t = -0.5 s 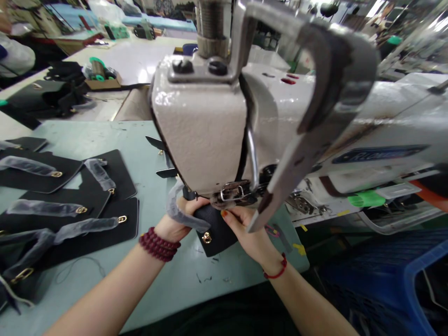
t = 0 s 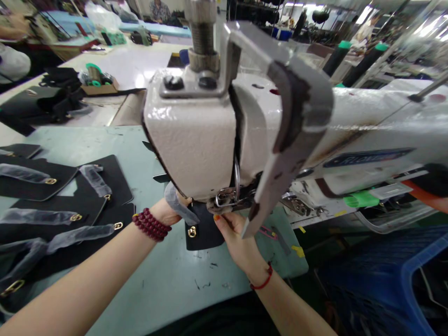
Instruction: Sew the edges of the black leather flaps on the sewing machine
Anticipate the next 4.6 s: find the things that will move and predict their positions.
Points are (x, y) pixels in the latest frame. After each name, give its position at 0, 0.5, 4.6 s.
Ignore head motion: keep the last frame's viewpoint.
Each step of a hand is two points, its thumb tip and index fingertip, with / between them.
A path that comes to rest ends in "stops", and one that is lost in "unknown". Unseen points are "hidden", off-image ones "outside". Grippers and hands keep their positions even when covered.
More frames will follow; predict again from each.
black leather flap with wrapped handle: (201, 218) (196, 220) (172, 221)
right hand: (216, 216)/(217, 232) (213, 222)/(213, 238) (224, 224)/(219, 235)

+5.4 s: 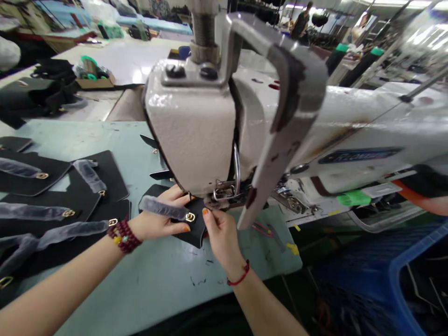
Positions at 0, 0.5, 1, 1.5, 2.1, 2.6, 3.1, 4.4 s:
black leather flap with wrapped handle: (175, 212) (170, 236) (167, 230) (169, 229) (170, 228) (169, 227) (164, 231) (174, 214)
left hand: (190, 225)/(194, 205) (202, 227)/(203, 201) (203, 221)/(202, 202) (200, 223)/(197, 205) (199, 220)/(195, 202) (201, 218)/(200, 204) (205, 219)/(199, 208) (193, 248)/(195, 237)
right hand: (206, 209)/(212, 229) (213, 210)/(219, 225) (215, 211)/(217, 229) (216, 222)/(216, 238) (223, 218)/(218, 245) (213, 221)/(218, 241) (216, 222)/(219, 246) (213, 203)/(212, 226)

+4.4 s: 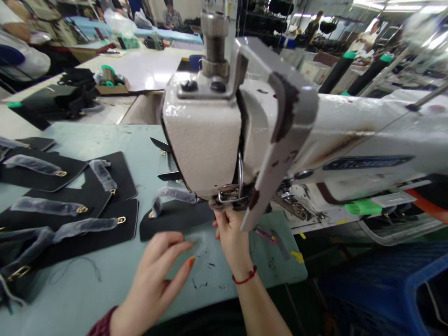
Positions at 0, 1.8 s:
black leather flap with wrapped handle: (178, 213) (166, 211)
left hand: (195, 248)/(198, 237) (212, 202)/(212, 212)
right hand: (217, 205)/(215, 228) (214, 227)/(210, 234)

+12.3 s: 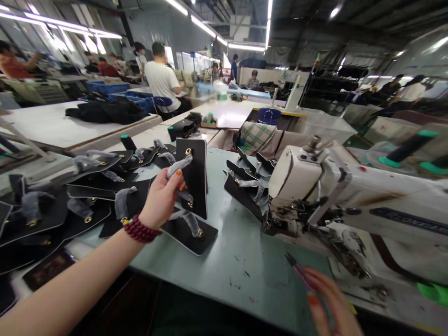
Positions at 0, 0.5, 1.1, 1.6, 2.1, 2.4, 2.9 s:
black leather flap with wrapped handle: (191, 177) (241, 257) (240, 259) (246, 207) (251, 201) stops
black leather flap with wrapped handle: (188, 230) (187, 248) (170, 211) stops
left hand: (182, 172)/(179, 177) (196, 264)/(204, 241) (209, 260)/(215, 254) (242, 210)/(240, 205) (256, 202)/(251, 201) (250, 205)/(248, 202) (261, 224)/(256, 235)

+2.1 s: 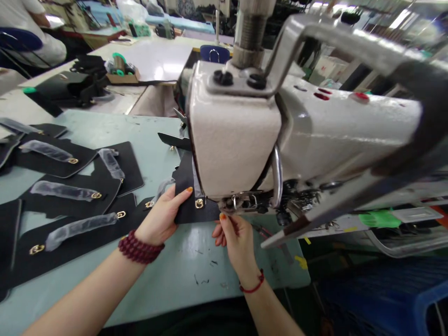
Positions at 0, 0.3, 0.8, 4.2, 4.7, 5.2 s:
black leather flap with wrapped handle: (196, 187) (196, 187) (195, 186) (175, 212) (175, 213) (177, 238)
left hand: (199, 189)/(195, 188) (195, 194)/(194, 188) (216, 211)/(212, 225) unknown
right hand: (222, 213)/(215, 229) (222, 212)/(214, 226) (221, 214)/(218, 228) (233, 224)/(225, 228) (215, 217)/(216, 237) (223, 218)/(228, 237)

